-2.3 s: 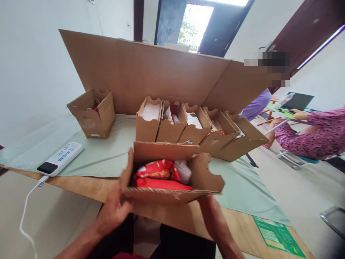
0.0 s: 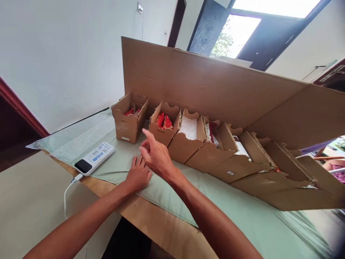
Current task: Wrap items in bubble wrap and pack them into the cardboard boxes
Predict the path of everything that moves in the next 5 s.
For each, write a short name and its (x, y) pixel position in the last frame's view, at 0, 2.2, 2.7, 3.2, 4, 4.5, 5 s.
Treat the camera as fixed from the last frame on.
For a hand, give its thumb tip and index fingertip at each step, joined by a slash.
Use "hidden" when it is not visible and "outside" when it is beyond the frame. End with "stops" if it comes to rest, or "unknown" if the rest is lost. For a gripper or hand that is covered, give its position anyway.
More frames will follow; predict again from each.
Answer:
cardboard box with white label and mixed snacks: (130, 117) hidden hidden (256, 202) (305, 228) stops
bubble wrap sheet: (67, 140) (67, 140) (83, 136) (132, 158) (221, 199) (217, 226) (229, 242)
left hand: (150, 172)/(153, 162) (159, 172)/(162, 166) (87, 136)/(80, 139) (143, 162)/(141, 145) (226, 207)/(242, 204) outside (177, 255)/outside

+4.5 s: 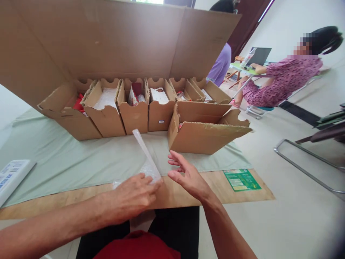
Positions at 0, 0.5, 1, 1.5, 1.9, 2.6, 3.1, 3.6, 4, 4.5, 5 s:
bubble wrap sheet: (144, 164) (149, 171) (141, 177) (142, 180) (128, 176) (111, 177) (118, 171) (105, 163) (114, 160) (119, 160) (118, 163)
left hand: (147, 194)/(152, 196) (116, 204)/(125, 202) (116, 164)/(121, 163) unknown
right hand: (166, 173)/(168, 154) (162, 178)/(160, 183) (179, 172)/(175, 167) (180, 171)/(182, 175) (178, 168)/(180, 173) (161, 192)/(157, 179) (167, 161)/(164, 157) (158, 154)/(155, 144) (132, 156)/(132, 145) (163, 177)/(161, 165) (164, 176)/(157, 176)

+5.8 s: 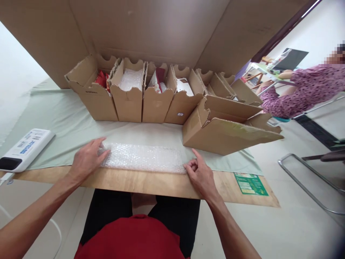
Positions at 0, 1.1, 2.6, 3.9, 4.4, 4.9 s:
bubble wrap sheet: (144, 158) (144, 157) (146, 162) (144, 151) (143, 146) (145, 149)
left hand: (106, 148)/(105, 140) (109, 147)/(109, 138) (130, 185)/(138, 178) (135, 180)/(142, 176) (135, 157)/(137, 151) (137, 150)/(137, 145)
right hand: (187, 163)/(190, 150) (180, 150)/(180, 145) (158, 198)/(151, 172) (151, 174)/(145, 170) (150, 166)/(144, 160) (149, 163)/(145, 154)

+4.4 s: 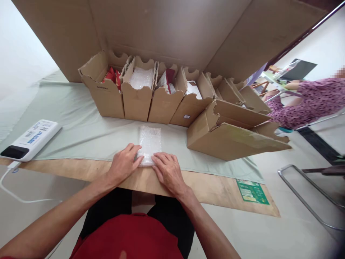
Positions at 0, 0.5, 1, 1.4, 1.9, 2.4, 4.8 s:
cardboard box with white label and mixed snacks: (233, 132) (233, 132) (233, 132) (233, 132) (243, 138) (241, 135) hidden
bubble wrap sheet: (149, 146) (151, 149) (155, 165) (235, 179) (296, 128) hidden hidden
left hand: (141, 156)/(143, 150) (143, 149)/(143, 144) (155, 162)/(149, 142) (215, 156)/(230, 129) (221, 146)/(230, 152) (221, 145)/(235, 147) unknown
right hand: (155, 166)/(150, 161) (154, 164)/(151, 155) (165, 169)/(164, 156) (260, 179)/(254, 175) (317, 126)/(307, 127) (252, 135)/(245, 135) (86, 129)/(84, 113)

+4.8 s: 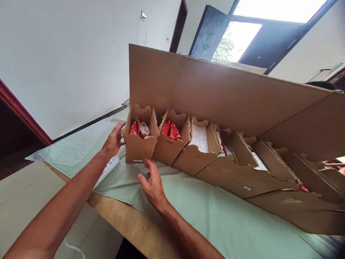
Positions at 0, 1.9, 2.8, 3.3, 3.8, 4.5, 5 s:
right hand: (140, 177)/(141, 159) (161, 200)/(157, 193) outside/(233, 253) outside outside outside (337, 219)/outside

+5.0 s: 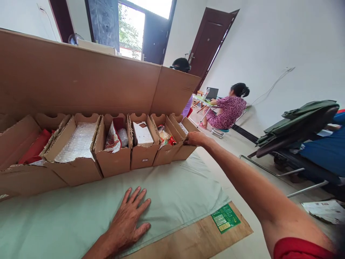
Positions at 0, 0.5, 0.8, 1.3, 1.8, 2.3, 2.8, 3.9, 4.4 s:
bubble wrap sheet: hidden hidden (191, 137) (165, 217) (147, 219) (126, 217) (141, 242) (103, 221) (104, 235)
left hand: (146, 225)/(151, 202) (145, 224)/(151, 201) (145, 224)/(150, 201) (137, 203)/(154, 200) (138, 233)/(142, 217) (144, 222)/(126, 232) outside outside unknown
right hand: (183, 143)/(187, 141) (181, 142)/(184, 140) (197, 132)/(198, 133) (176, 192)/(179, 198) (163, 197)/(167, 200) outside/(125, 224) (163, 193)/(158, 193) (152, 202)/(150, 200) (181, 148)/(177, 146)

